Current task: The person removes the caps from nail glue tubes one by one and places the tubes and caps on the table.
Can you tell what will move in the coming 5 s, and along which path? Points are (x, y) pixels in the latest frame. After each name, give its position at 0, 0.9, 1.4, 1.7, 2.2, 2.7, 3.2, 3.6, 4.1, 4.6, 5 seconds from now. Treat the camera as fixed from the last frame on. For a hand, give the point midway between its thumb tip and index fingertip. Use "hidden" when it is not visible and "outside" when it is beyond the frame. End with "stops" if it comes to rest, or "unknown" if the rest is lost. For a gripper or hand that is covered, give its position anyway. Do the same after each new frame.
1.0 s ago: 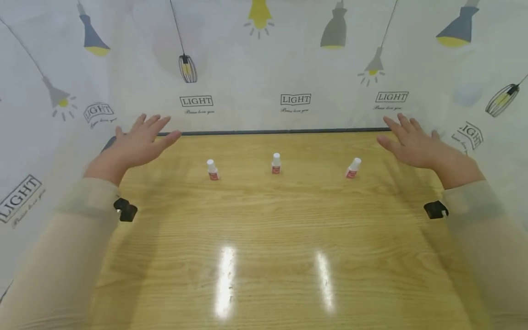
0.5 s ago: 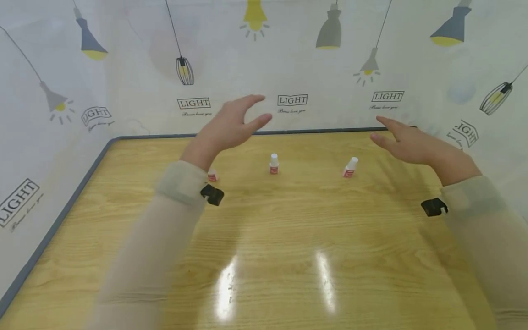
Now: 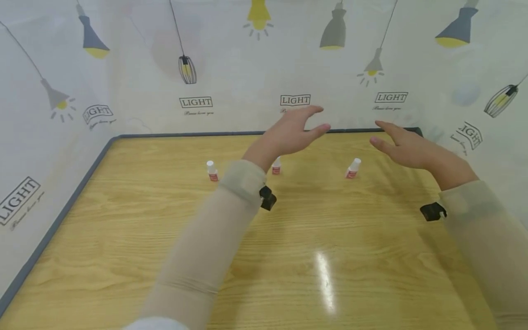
left hand: (324, 120) (338, 169) (347, 173) stops
right hand: (367, 132) (357, 150) (354, 158) (353, 158) stops

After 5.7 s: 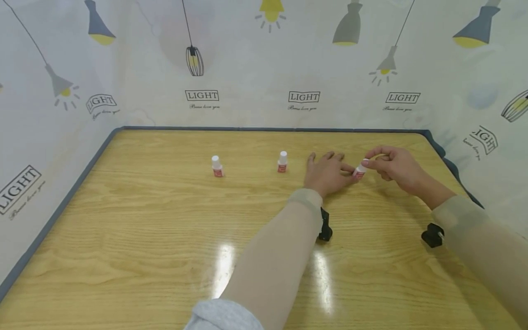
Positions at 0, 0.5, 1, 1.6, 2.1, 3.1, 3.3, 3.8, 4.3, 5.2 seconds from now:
white glue cap with brush: (365, 163) (365, 163) (365, 163) (365, 163) (365, 162) (366, 161) (368, 158) (372, 154) (376, 152) (386, 146)
right hand: (359, 160) (359, 160) (360, 161) (359, 162) (360, 160) (361, 160) (362, 156) (367, 152) (370, 149) (378, 142)

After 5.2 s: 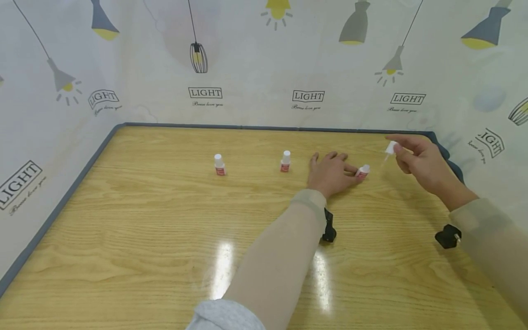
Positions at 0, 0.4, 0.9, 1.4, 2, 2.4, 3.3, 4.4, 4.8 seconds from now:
white glue cap with brush: (391, 148) (389, 149) (386, 160) (375, 174) (373, 176) stops
right hand: (383, 143) (385, 150) (377, 158) (367, 173) (364, 176) (365, 176) (376, 155) (299, 138) (285, 151)

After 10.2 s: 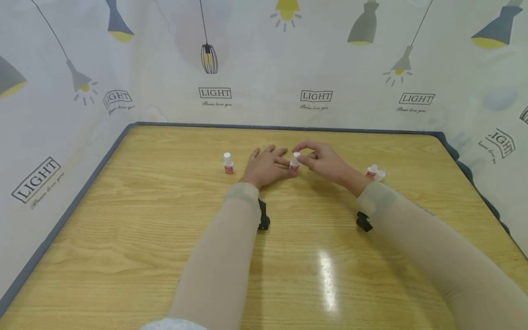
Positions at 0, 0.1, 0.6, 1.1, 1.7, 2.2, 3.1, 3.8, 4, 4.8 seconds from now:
white glue cap with brush: (296, 157) (296, 156) (296, 156) (296, 156) (296, 155) (296, 155) (296, 154) (302, 148) (303, 146) (309, 143)
right hand: (294, 155) (293, 156) (294, 156) (293, 156) (295, 155) (294, 155) (294, 154) (301, 147) (302, 146) (307, 142)

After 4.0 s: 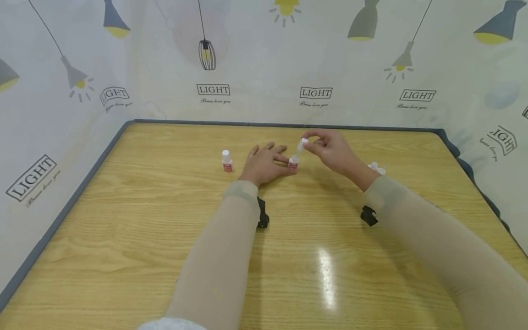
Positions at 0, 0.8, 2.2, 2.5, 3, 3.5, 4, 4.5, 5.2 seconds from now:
white glue cap with brush: (303, 144) (308, 140) (308, 147) (306, 153) (304, 164) stops
right hand: (301, 144) (307, 140) (304, 147) (302, 155) (302, 165) (301, 168) (301, 168) (301, 169) (300, 163)

